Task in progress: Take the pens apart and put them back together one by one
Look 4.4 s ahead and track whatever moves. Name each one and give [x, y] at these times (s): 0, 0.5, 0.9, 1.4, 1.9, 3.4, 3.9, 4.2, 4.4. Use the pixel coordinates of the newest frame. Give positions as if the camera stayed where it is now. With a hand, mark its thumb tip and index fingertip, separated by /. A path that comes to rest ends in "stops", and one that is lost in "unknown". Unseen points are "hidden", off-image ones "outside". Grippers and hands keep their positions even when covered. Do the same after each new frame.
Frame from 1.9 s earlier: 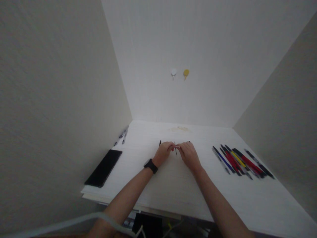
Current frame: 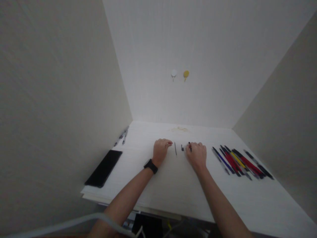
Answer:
left hand: [171, 144]/[172, 145] [173, 146]/[172, 147] [173, 147]/[173, 148] [170, 143]/[170, 144] [173, 148]/[171, 148] [153, 137]/[149, 143] stops
right hand: [188, 145]/[189, 149] [192, 143]/[192, 147] [191, 142]/[192, 147] [192, 142]/[193, 147] [191, 143]/[192, 147] [200, 146]/[201, 150] stops

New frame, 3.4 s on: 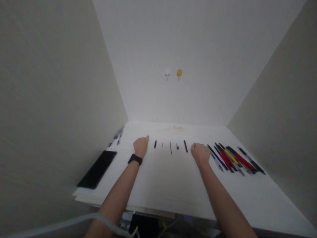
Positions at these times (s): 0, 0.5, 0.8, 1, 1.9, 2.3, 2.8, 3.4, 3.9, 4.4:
left hand: [148, 137]/[145, 143] [148, 137]/[145, 142] [148, 137]/[145, 142] [147, 137]/[145, 142] [149, 139]/[146, 143] [148, 138]/[146, 142] [148, 139]/[146, 144] [166, 148]/[166, 147] [169, 151]/[169, 151] [165, 146]/[166, 147]
right hand: [195, 144]/[196, 149] [195, 144]/[196, 148] [195, 144]/[195, 148] [195, 144]/[196, 149] [195, 147]/[198, 149] [195, 147]/[198, 149] [196, 146]/[198, 149] [185, 144]/[185, 146] [181, 146]/[182, 148] [184, 144]/[181, 144]

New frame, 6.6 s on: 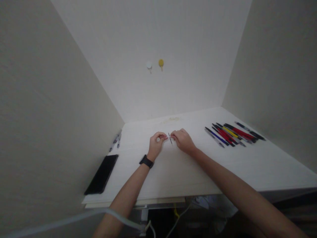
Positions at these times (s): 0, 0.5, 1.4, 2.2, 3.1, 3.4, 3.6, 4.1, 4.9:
black pen barrel: [182, 132] [182, 132] hidden hidden [183, 131] [184, 132] [181, 129] [171, 134] [169, 134]
left hand: [167, 137]/[167, 137] [165, 135]/[164, 135] [166, 136]/[165, 135] [167, 136]/[164, 133] [163, 134]/[160, 132] [163, 134]/[160, 132] [162, 134]/[159, 132] [161, 133]/[158, 132] [164, 134]/[163, 134]
right hand: [171, 135]/[171, 138] [169, 137]/[169, 139] [170, 137]/[170, 138] [169, 138]/[171, 139] [185, 131]/[188, 132] [187, 133]/[188, 134] [182, 130]/[182, 133] [173, 136]/[173, 136] [173, 136]/[172, 137]

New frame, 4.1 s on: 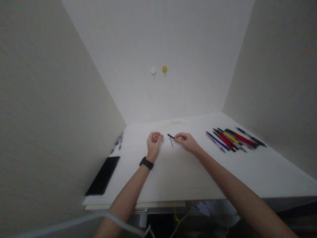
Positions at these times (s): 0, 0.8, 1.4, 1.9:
black pen barrel: [172, 137] [171, 138] [177, 133] [179, 131]
left hand: [163, 136]/[159, 135] [165, 137]/[164, 137] [167, 139]/[169, 138] [173, 145]/[171, 147]
right hand: [174, 139]/[174, 140] [174, 139]/[173, 140] [177, 135]/[177, 135] [179, 132]/[180, 133]

